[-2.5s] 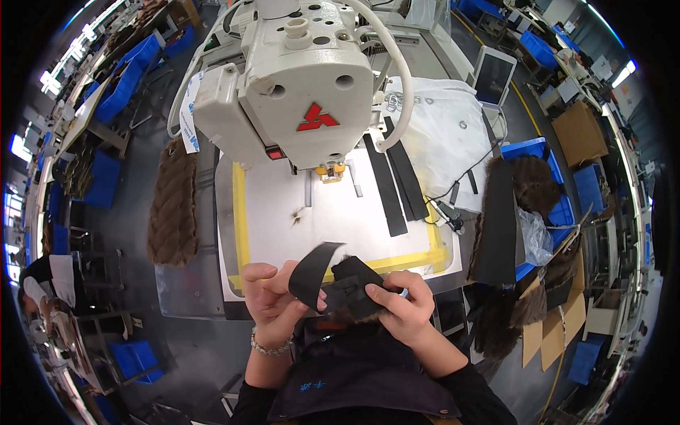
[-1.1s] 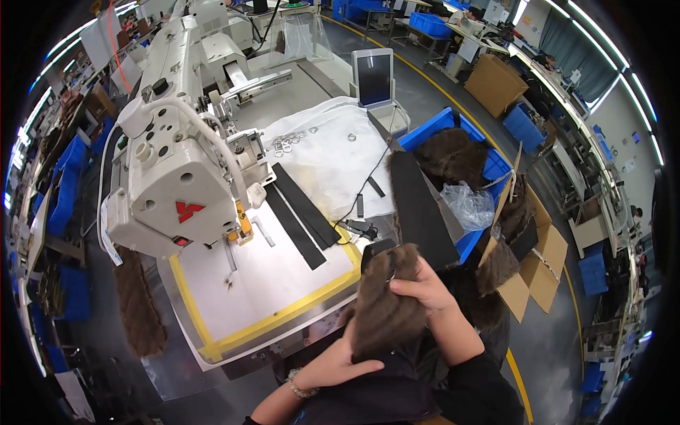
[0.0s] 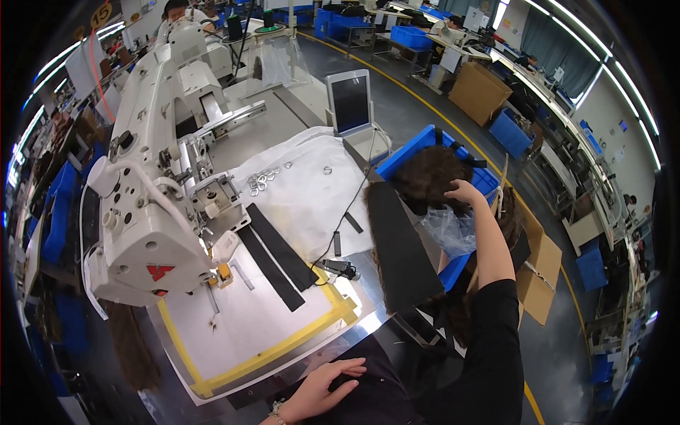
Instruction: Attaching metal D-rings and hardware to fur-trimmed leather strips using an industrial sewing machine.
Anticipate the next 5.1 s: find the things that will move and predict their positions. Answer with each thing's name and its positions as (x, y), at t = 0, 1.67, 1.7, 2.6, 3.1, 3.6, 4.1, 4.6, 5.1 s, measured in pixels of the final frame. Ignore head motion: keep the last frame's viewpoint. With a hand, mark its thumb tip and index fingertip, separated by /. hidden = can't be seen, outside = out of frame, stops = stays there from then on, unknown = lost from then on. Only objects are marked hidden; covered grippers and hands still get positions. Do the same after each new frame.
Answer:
left hand: (355, 383)/(362, 359) (342, 386)/(343, 378) (334, 374)/(330, 368) (303, 307)/(293, 300) stops
right hand: (443, 195)/(450, 181) (334, 318)/(320, 311) (335, 313)/(321, 306) (327, 305)/(309, 297) (327, 307)/(310, 300) (329, 308)/(313, 301) (331, 305)/(318, 300) (327, 307)/(310, 301) (336, 303)/(313, 295)

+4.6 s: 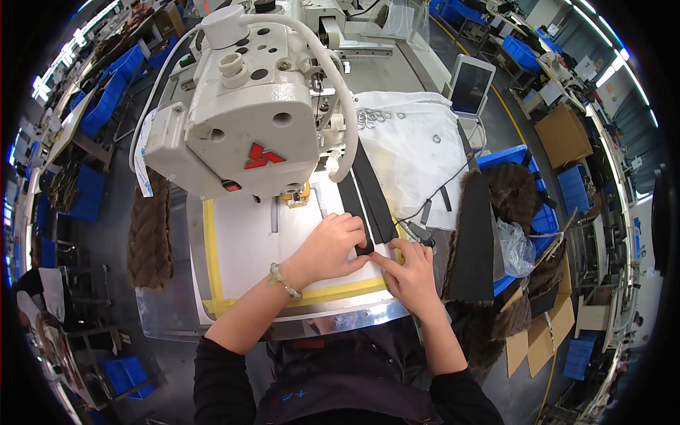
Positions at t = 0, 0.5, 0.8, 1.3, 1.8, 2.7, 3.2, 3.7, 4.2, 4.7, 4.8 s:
long black leather strap: (353, 207) (353, 208) (354, 209) (353, 208) (353, 207) (336, 212) (330, 221) (310, 214) (316, 219) (300, 213) (299, 212)
left hand: (365, 260)/(358, 251) (364, 261)/(358, 252) (365, 261)/(359, 251) (365, 262)/(359, 252) (354, 240)/(353, 241) (329, 261)/(339, 256) (322, 281)/(333, 274) (308, 272)/(316, 262) (314, 283)/(323, 277) (300, 255)/(306, 246) (300, 247)/(299, 247)
right hand: (386, 267)/(374, 255) (395, 268)/(379, 251) (396, 268)/(378, 251) (387, 267)/(376, 254) (387, 265)/(372, 250) (345, 204)/(325, 192) (341, 200)/(323, 185) (336, 203)/(324, 192) (331, 211)/(322, 193) (334, 213)/(324, 209) (333, 224)/(321, 222)

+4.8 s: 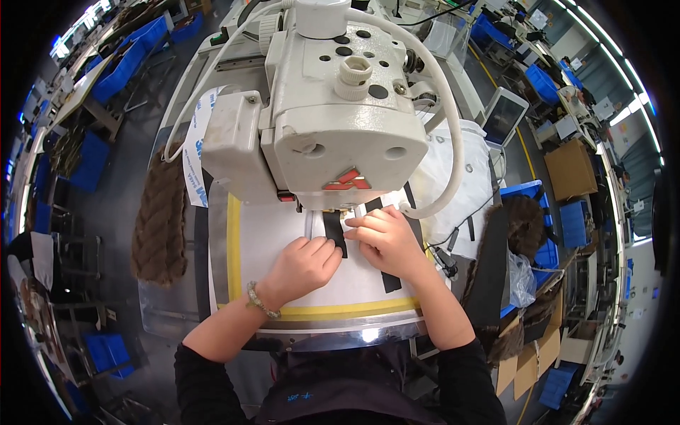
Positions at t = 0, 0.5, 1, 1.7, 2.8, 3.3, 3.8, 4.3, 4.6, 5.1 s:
left hand: (327, 257)/(327, 257) (343, 274)/(342, 259) (349, 284)/(346, 250) (350, 279)/(346, 238) stops
right hand: (364, 238)/(353, 235) (362, 243)/(341, 231) (367, 239)/(346, 220) (371, 233)/(364, 231) (373, 229)/(369, 229) (374, 228)/(370, 229) (375, 227)/(372, 230) (376, 228)/(374, 231) (375, 228)/(374, 230) (463, 233)/(490, 205)

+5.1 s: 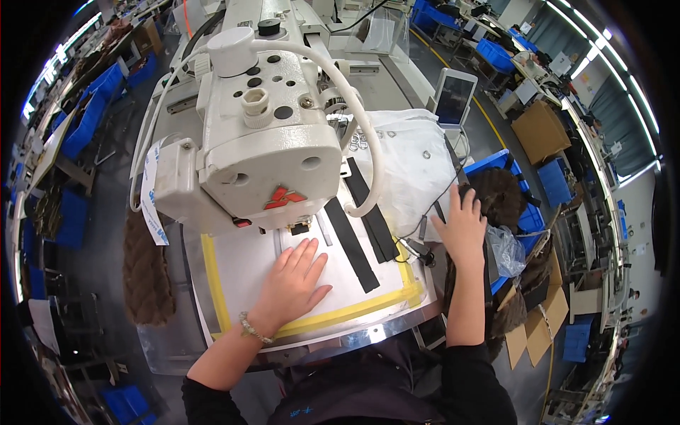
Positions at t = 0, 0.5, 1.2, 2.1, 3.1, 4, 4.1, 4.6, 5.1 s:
brown fur panel with black backing: (471, 244) (489, 246) (328, 318) (318, 320) (316, 318) (315, 316) stops
left hand: (329, 287)/(323, 255) (336, 288)/(338, 277) (304, 315)/(331, 303) (312, 296)/(299, 265) (308, 285)/(302, 252) (285, 315)/(294, 284) (282, 315)/(295, 288) (289, 308)/(299, 291) (293, 304)/(299, 290)
right hand: (436, 220)/(457, 186) (495, 255)/(498, 226) (352, 325)/(345, 278) (345, 333)/(328, 305) (327, 283)/(305, 268) (329, 294)/(308, 276) (328, 294)/(308, 276) (329, 294)/(311, 279) (329, 293)/(316, 281)

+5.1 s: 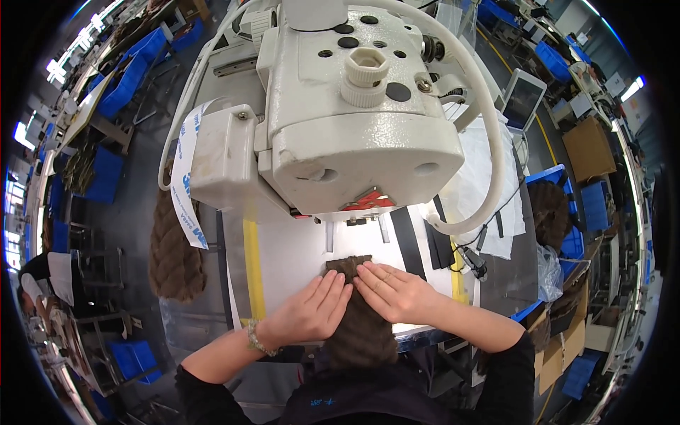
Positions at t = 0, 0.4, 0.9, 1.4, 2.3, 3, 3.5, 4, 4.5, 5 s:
brown fur panel with black backing: (358, 312) (367, 296) stops
left hand: (333, 300)/(342, 285) (340, 260)/(348, 247) (340, 263)/(349, 251) (337, 250)/(344, 238) (344, 250)/(348, 237) (339, 249)/(341, 245) (333, 250)/(339, 242) (332, 253)/(340, 246) (333, 252)/(339, 245) (329, 269)/(345, 251)
right hand: (374, 293)/(363, 278) (378, 254)/(371, 242) (382, 257)/(375, 247) (381, 242)/(374, 234) (386, 244)/(377, 232) (382, 242)/(377, 236) (385, 242)/(371, 230) (382, 245)/(374, 237) (382, 243)/(373, 234) (392, 286)/(371, 266)

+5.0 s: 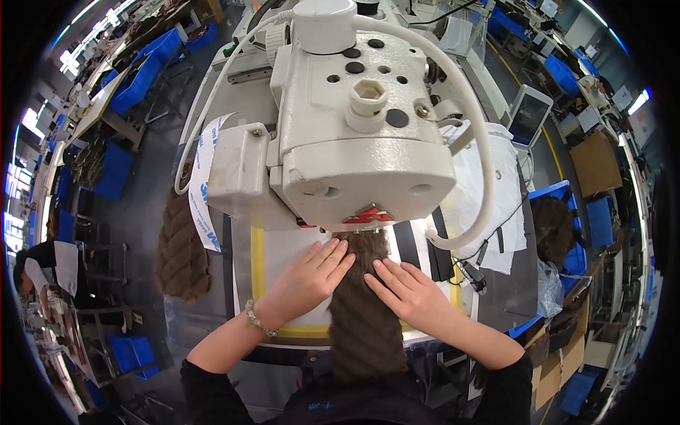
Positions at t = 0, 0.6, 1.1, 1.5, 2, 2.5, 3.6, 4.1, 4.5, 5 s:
short narrow black strip: (500, 240) (500, 240) (496, 242) (405, 327) (365, 338) (370, 318) (374, 312) (375, 301) (374, 298) (369, 283)
left hand: (332, 275)/(348, 259) (322, 275)/(341, 255) (321, 273)/(338, 254) (374, 337)/(390, 317) (357, 342)/(360, 334) (363, 319)/(365, 311) (368, 313)/(371, 307) (358, 321)/(367, 313) (362, 317)/(372, 311) (360, 311)/(367, 305)
right hand: (392, 295)/(373, 274) (507, 260)/(513, 251) (495, 250)/(500, 247) (415, 334)/(412, 324) (408, 252)/(407, 255) (430, 146)/(436, 144) (447, 156)/(442, 148) (382, 286)/(381, 278) (379, 294)/(376, 284) (373, 294)/(371, 288)

